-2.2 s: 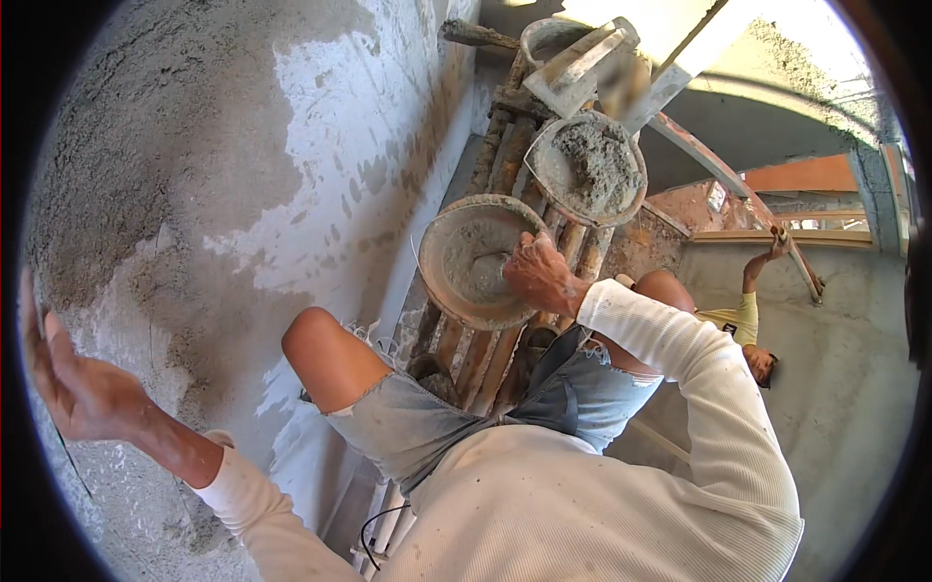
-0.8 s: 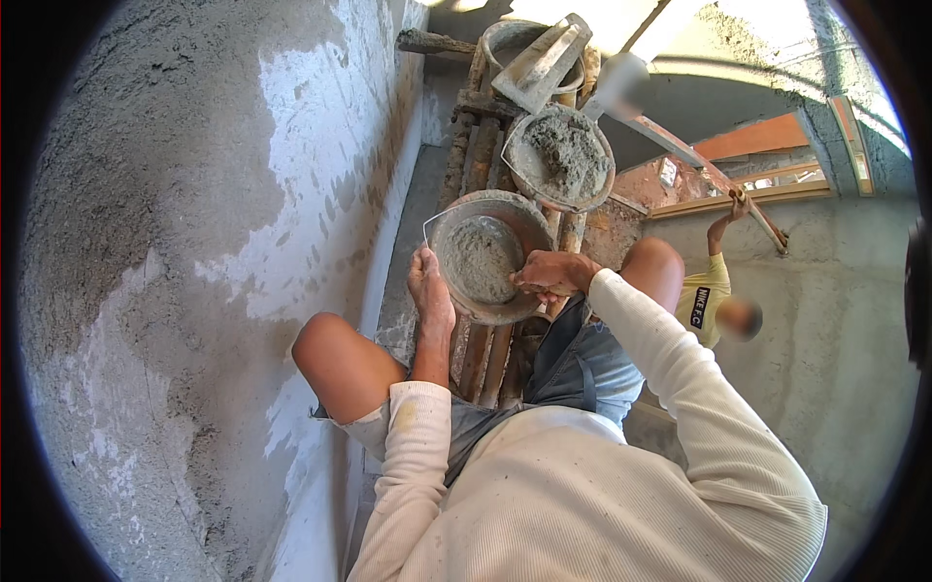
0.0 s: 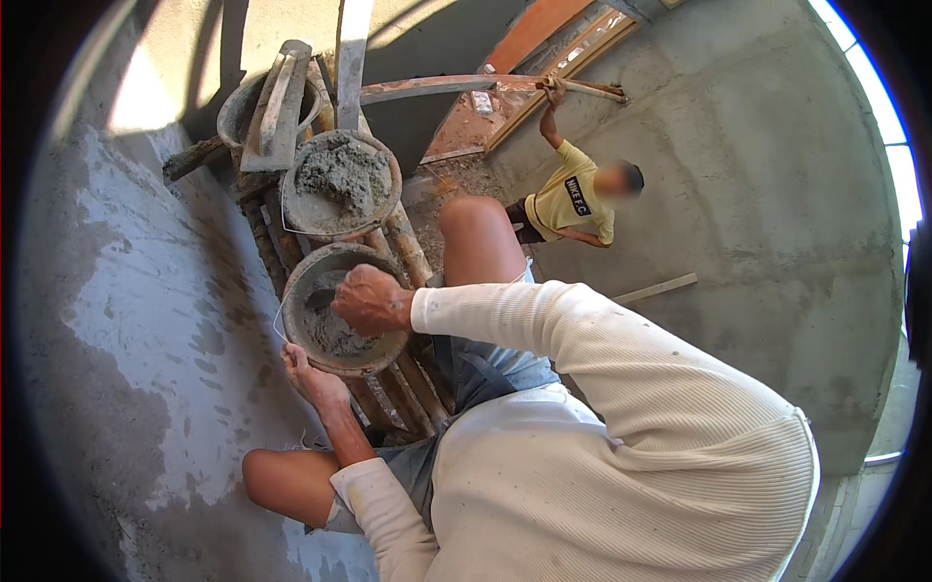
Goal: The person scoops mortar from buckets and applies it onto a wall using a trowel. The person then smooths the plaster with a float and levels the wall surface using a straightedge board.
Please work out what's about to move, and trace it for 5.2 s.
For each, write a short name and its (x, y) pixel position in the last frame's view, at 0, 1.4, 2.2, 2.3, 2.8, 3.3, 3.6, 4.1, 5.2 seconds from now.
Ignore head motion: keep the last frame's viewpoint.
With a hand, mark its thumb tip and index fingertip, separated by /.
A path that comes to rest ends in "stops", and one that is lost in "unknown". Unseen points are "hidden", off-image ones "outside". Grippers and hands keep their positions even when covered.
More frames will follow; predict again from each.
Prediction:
pointed trowel with wooden handle: (326, 300) (347, 326) (344, 318) (348, 314) (360, 314) (375, 278) (357, 310) (352, 340) (144, 224)
mortar bucket with wire handle: (345, 310) (330, 317) (343, 313) (342, 314) (346, 308) (350, 306) (346, 310) (341, 313) (309, 319)
right hand: (364, 322)/(365, 313) (372, 339)/(376, 329) (376, 337)/(381, 326) (382, 332)/(387, 319) (388, 330)/(391, 320) (384, 319)/(390, 307) (383, 333)/(392, 319) (378, 345)/(388, 354) (171, 256)/(162, 268)

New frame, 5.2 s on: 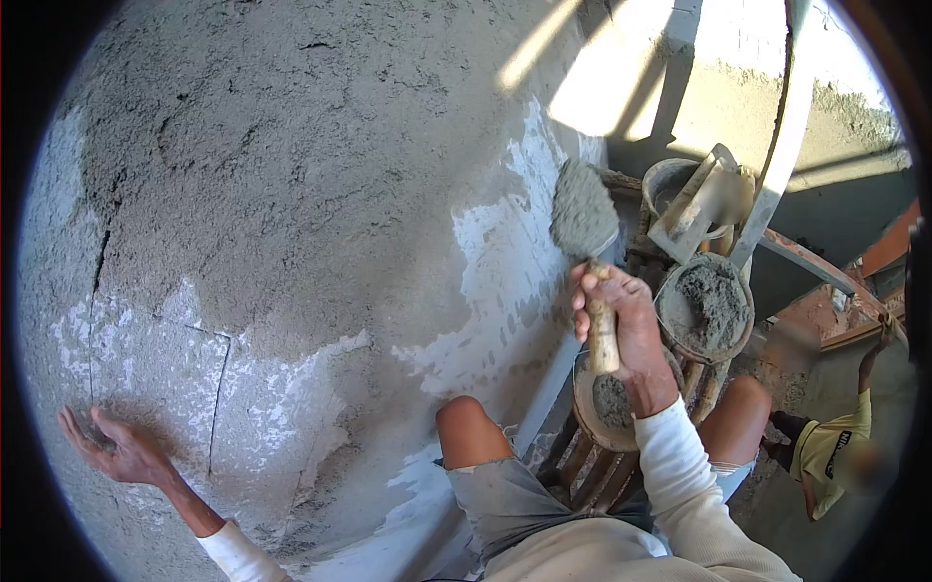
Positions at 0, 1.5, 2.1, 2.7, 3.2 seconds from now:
pointed trowel with wooden handle: (590, 240) (575, 357) (775, 243) (493, 571) (637, 408)
left hand: (88, 411)/(67, 403) (83, 393)/(55, 391) unknown
right hand: (596, 278)/(582, 276) (588, 400)/(584, 406) (700, 333)/(691, 315) (487, 573)/(497, 569) (641, 427)/(643, 441)

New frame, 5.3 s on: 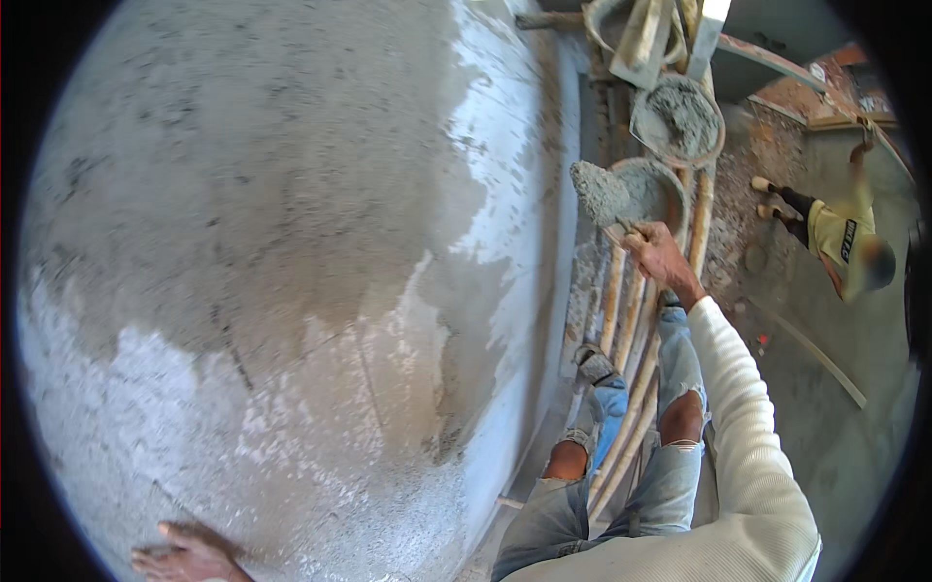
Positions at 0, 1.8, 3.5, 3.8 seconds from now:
pointed trowel with wooden handle: (613, 214) (600, 210) (619, 210) (566, 103)
right hand: (628, 237)/(634, 246) (620, 241)/(621, 253) (637, 228)/(639, 240) (605, 156)/(594, 166)

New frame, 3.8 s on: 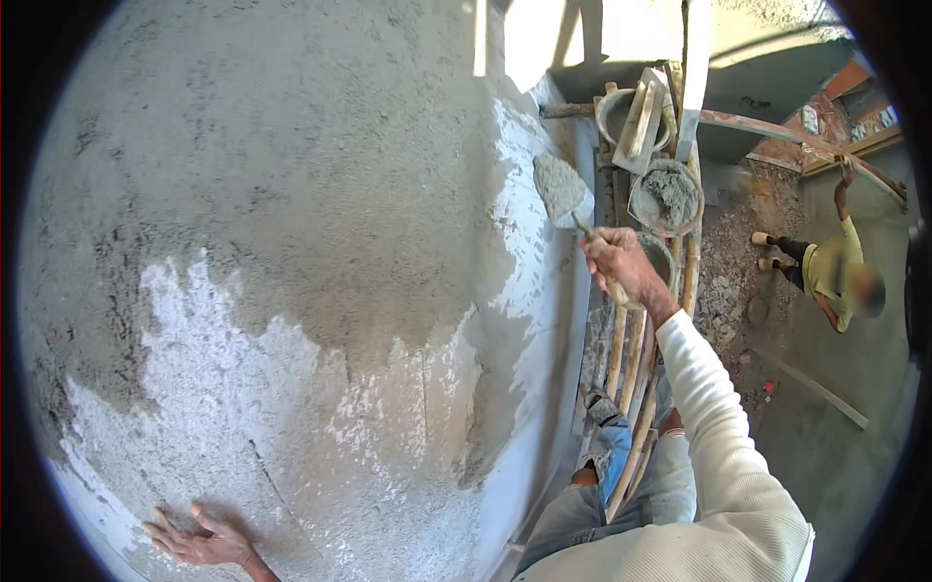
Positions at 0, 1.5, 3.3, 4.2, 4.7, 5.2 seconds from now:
pointed trowel with wooden handle: (572, 211) (640, 285) (612, 270) (547, 275) (632, 291) (591, 243)
right hand: (595, 243)/(588, 250) (648, 298)/(652, 299) (626, 285)/(627, 290) (572, 310)/(574, 304) (646, 296)/(652, 294) (606, 264)/(609, 273)

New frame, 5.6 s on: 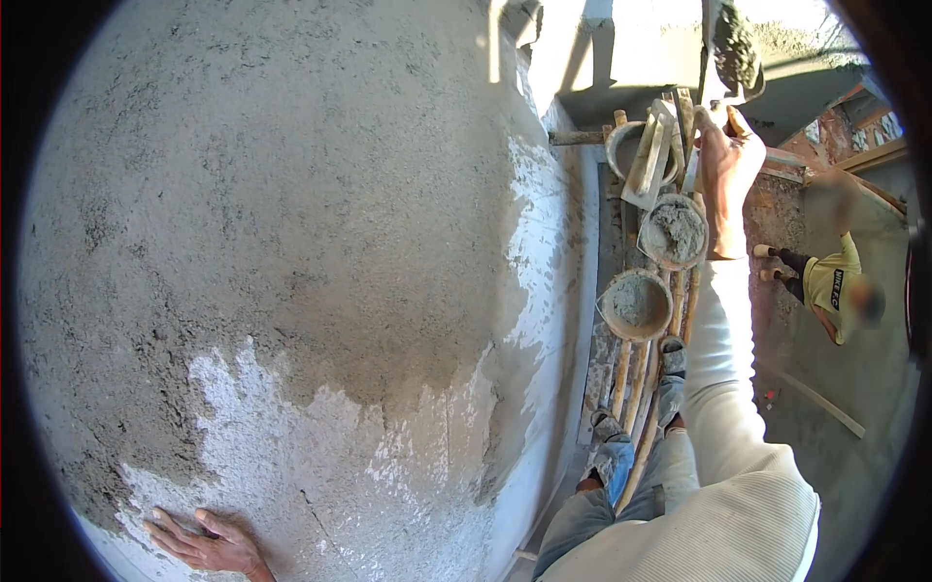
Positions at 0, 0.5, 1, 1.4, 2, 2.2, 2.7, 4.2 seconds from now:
pointed trowel with wooden handle: (730, 80) (608, 356) (596, 355) (658, 317) (679, 307) (680, 303) (642, 407) (383, 215)
mortar bucket with wire handle: (636, 304) (636, 304) (636, 304) (636, 304) (646, 305) (652, 319) (623, 383) (537, 407)
left hand: (195, 508)/(155, 503) (198, 507)/(156, 504) (348, 488)/(323, 469) (632, 389)/(622, 383) (640, 321)/(636, 316) (642, 344)/(636, 331) (608, 419)/(599, 392) (542, 448)/(525, 429)
right hand: (705, 110)/(706, 121) (620, 384)/(623, 378) (622, 384)/(617, 363) (684, 334)/(683, 326) (699, 331)/(701, 322) (698, 330)/(700, 322) (655, 411)/(660, 408) (453, 282)/(450, 259)

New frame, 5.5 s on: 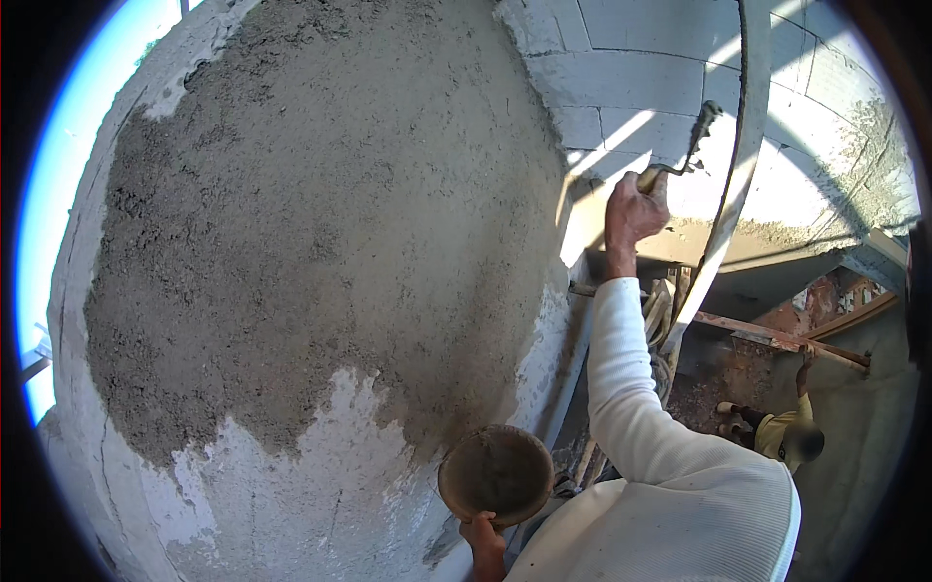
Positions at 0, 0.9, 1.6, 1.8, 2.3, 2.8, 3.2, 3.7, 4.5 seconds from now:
pointed trowel with wooden handle: (693, 148) (541, 442) (727, 297) (553, 268) (498, 488) (496, 497) (522, 448) (474, 405) (538, 507)
mortar bucket with wire handle: (495, 474) (532, 428) (477, 513) (476, 519) (496, 483) (490, 473) (480, 494) (474, 527) (522, 488)
left hand: (492, 512)/(479, 501) (507, 462)/(492, 435) (463, 543)/(451, 527) (463, 551)/(449, 535) (473, 508)/(458, 480) (471, 506)/(455, 481) (465, 525)/(451, 503) (461, 558)/(448, 539) (496, 515)/(488, 491)
right hand: (615, 175)/(623, 179) (561, 461)/(566, 464) (675, 321)/(675, 321) (558, 338)/(562, 328) (531, 506)/(532, 498) (510, 523)/(512, 524) (538, 485)/(525, 466) (516, 457)/(517, 446) (548, 521)/(551, 522)

